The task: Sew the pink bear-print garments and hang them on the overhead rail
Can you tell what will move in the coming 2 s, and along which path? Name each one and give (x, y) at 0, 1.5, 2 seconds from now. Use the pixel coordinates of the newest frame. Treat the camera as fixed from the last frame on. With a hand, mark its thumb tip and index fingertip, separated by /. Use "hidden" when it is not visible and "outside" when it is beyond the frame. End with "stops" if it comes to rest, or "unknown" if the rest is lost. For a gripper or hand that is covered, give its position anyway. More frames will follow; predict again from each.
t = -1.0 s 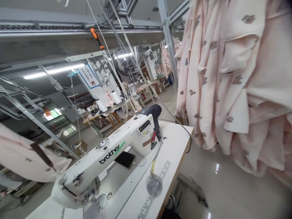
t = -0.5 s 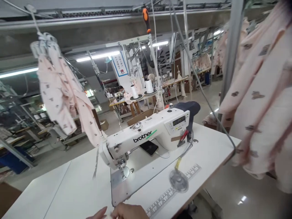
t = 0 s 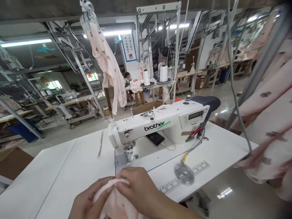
pink bear-print garment: (118, 202) (131, 194) (133, 200)
right hand: (118, 181)/(115, 184) (131, 156)/(133, 160) (131, 154)/(132, 158)

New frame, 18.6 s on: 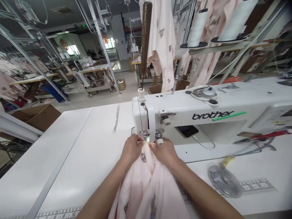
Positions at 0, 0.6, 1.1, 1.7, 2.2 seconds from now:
pink bear-print garment: (148, 186) (148, 187) (147, 196) (148, 190) (147, 190)
left hand: (141, 141)/(144, 142) (142, 140)/(144, 136) (141, 140)/(142, 136) (141, 138)/(142, 133) (141, 139)/(142, 136)
right hand: (154, 143)/(153, 147) (153, 141)/(153, 144) (153, 141)/(153, 144) (153, 139)/(152, 141) (159, 137)/(158, 138)

